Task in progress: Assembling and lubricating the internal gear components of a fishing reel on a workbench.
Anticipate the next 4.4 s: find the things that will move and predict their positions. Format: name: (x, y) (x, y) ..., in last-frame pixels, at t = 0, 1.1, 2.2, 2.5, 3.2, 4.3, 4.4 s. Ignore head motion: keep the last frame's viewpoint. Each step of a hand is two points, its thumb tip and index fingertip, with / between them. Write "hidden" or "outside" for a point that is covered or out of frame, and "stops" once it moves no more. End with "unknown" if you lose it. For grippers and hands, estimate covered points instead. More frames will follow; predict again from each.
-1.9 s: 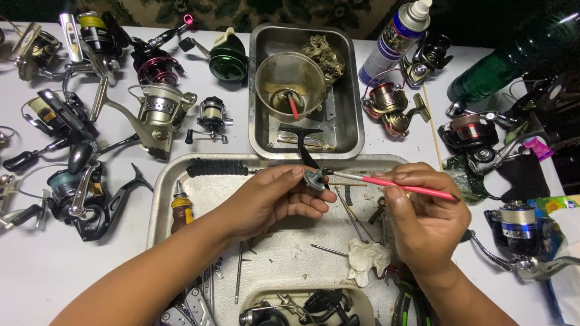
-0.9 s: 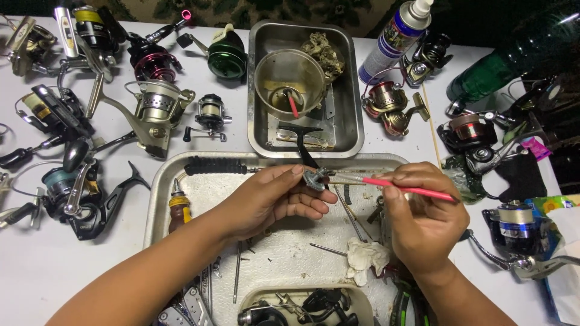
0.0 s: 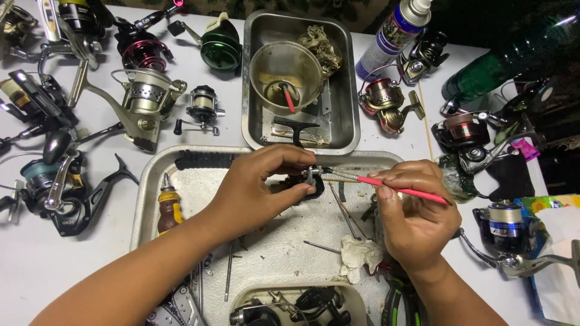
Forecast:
red-handled paintbrush: (385, 184) (384, 182) (384, 182) (395, 183) (407, 169) (376, 150) (373, 154)
black fishing reel body: (301, 178) (302, 175) (304, 157) (305, 156) (301, 170) (299, 176) (299, 175)
left hand: (314, 191)/(314, 164) (315, 197)/(320, 171) (306, 173)/(312, 170) (307, 182)/(308, 163) (311, 192)/(312, 163) (308, 190)/(301, 159) (309, 191)/(304, 160)
right hand: (384, 186)/(390, 184) (386, 180)/(393, 182) (384, 183)/(391, 183) (399, 185)/(406, 183) (414, 173)/(421, 168) (386, 161)/(385, 152) (382, 164)/(378, 150)

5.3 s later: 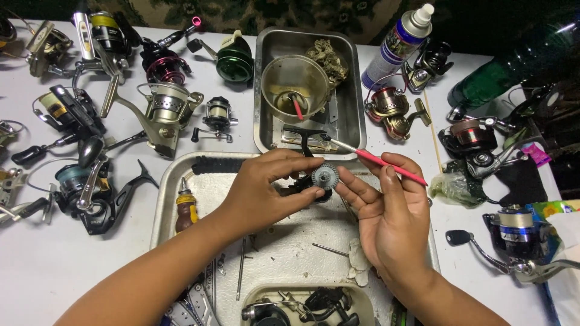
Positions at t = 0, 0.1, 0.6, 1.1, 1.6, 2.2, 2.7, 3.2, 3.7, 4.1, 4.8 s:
red-handled paintbrush: (375, 160) (374, 160) (373, 161) (408, 176) (389, 186) (387, 205) (385, 205) (388, 194) (390, 192) (477, 180) (433, 188)
left hand: (321, 194)/(322, 160) (321, 195)/(322, 160) (325, 201)/(325, 163) (320, 198)/(322, 167) (321, 203)/(321, 172) (321, 200)/(317, 170) (321, 201)/(318, 170) (323, 204)/(321, 172) (324, 205)/(323, 174) (321, 200)/(323, 169) (320, 202)/(321, 168)
right hand: (390, 169)/(384, 160) (388, 170)/(384, 160) (387, 170)/(383, 160) (420, 178)/(417, 172) (397, 192)/(402, 185) (385, 207)/(385, 208) (384, 207)/(384, 206) (392, 196)/(397, 193) (392, 195)/(398, 190) (475, 176)/(480, 173) (430, 187)/(428, 188)

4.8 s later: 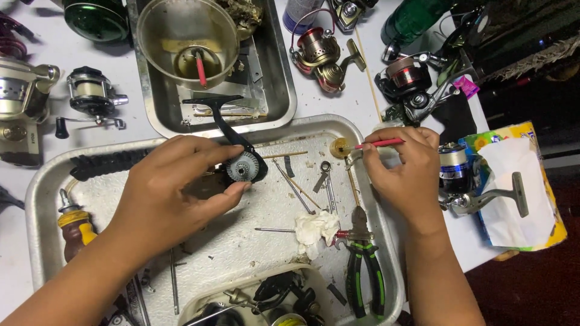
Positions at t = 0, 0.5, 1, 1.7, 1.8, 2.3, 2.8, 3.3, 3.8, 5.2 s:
red-handled paintbrush: (373, 145) (406, 136) (347, 143) (323, 145) (324, 141) (322, 144) (347, 120) (263, 131) (277, 119) (343, 128)
black fishing reel body: (226, 161) (223, 166) (221, 171) (218, 174) (219, 174) (217, 174) (213, 168) (206, 166) (210, 171) (216, 170)
silver drive gear: (242, 168) (241, 167) (242, 174) (239, 175) (240, 174) (238, 174) (232, 168) (222, 162) (243, 158) (240, 175)
left hand: (246, 191)/(237, 150) (245, 186)/(240, 147) (242, 192)/(242, 155) (243, 191)/(241, 154) (243, 191)/(241, 154) (244, 191)/(240, 154) (243, 188)/(224, 156) (238, 182)/(199, 156) (245, 194)/(223, 159) (239, 197)/(230, 163)
right hand: (370, 144)/(369, 147) (408, 134)/(411, 132) (348, 143)/(349, 137) (324, 141)/(327, 136) (330, 137)/(330, 133) (323, 142)/(326, 137) (352, 126)/(354, 115) (255, 166)/(261, 138) (266, 154)/(277, 124) (350, 139)/(350, 121)

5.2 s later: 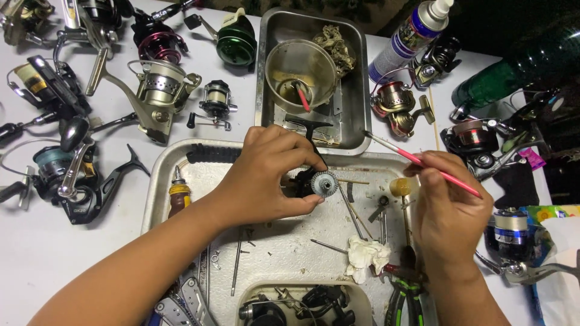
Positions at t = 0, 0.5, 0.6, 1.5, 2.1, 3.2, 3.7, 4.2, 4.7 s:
red-handled paintbrush: (422, 164) (391, 182) (391, 182) (394, 189) (399, 192) (381, 205) (396, 194) (389, 195) (390, 184)
silver drive gear: (324, 184) (325, 186) (324, 186) (326, 187) (325, 181) (321, 169) stops
left hand: (319, 201)/(319, 172) (319, 203)/(321, 173) (320, 203)/(321, 173) (321, 204)/(324, 176) (322, 201)/(321, 168) (321, 191)/(316, 158) (322, 192)/(319, 159) (322, 187)/(317, 154) (323, 192)/(319, 158)
right hand: (428, 174)/(430, 159) (402, 184)/(400, 177) (401, 184)/(398, 181) (396, 189)/(393, 184) (402, 193)/(399, 188) (383, 208)/(376, 216) (400, 203)/(397, 197) (394, 201)/(388, 194) (404, 186)/(400, 179)

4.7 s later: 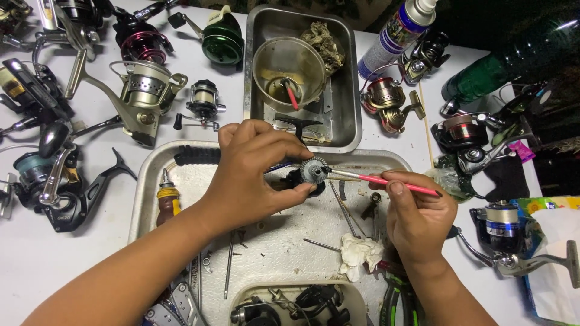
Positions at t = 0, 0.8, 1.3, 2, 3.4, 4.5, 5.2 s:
red-handled paintbrush: (382, 181) (375, 194) (376, 193) (397, 185) (380, 183) (362, 206) (451, 191)
silver drive gear: (314, 170) (311, 164) (311, 166) (318, 181) (313, 163) (310, 160) (313, 169)
left hand: (314, 191)/(308, 158) (312, 185)/(304, 151) (312, 187)/(306, 153) (315, 202)/(315, 168) (311, 181)/(313, 154) (309, 180)/(305, 145) (311, 189)/(307, 153)
right hand: (395, 183)/(391, 177) (376, 202)/(375, 197) (383, 198)/(382, 190) (417, 190)/(407, 184) (397, 195)/(391, 180) (358, 217)/(362, 212) (457, 186)/(463, 168)

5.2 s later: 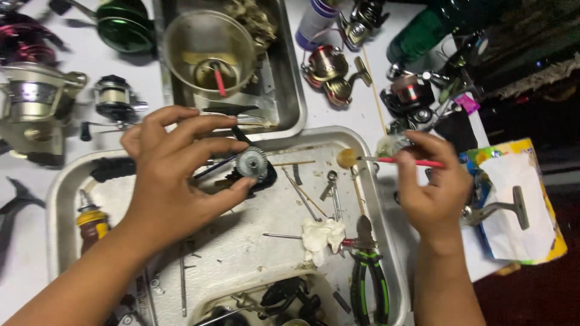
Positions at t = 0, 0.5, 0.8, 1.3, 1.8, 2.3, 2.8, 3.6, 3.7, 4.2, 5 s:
red-handled paintbrush: (401, 160) (376, 157) (373, 157) (396, 153) (345, 184) (333, 198) (330, 200) (348, 188) (353, 172) (284, 119) (293, 122)
silver drive gear: (252, 164) (252, 164) (252, 164) (251, 165) (250, 162) (249, 164) (249, 164) (250, 164) (251, 164) (249, 163) (268, 176)
left hand: (254, 185)/(241, 147) (255, 182)/(241, 148) (255, 180)/(241, 148) (252, 184)/(239, 148) (256, 186)/(237, 150) (256, 183)/(235, 153) (256, 182)/(236, 156) (256, 182)/(236, 154) (258, 185)/(236, 154) (255, 180)/(229, 153) (262, 200)/(252, 156)
right hand: (405, 155)/(409, 135) (374, 152)/(376, 132) (370, 152)/(370, 135) (405, 143)/(408, 130) (352, 196)/(351, 190) (337, 206)/(334, 201) (335, 210)/(331, 204) (355, 208)/(351, 195) (355, 187)/(345, 175) (264, 172)/(275, 124) (283, 168)/(285, 127)

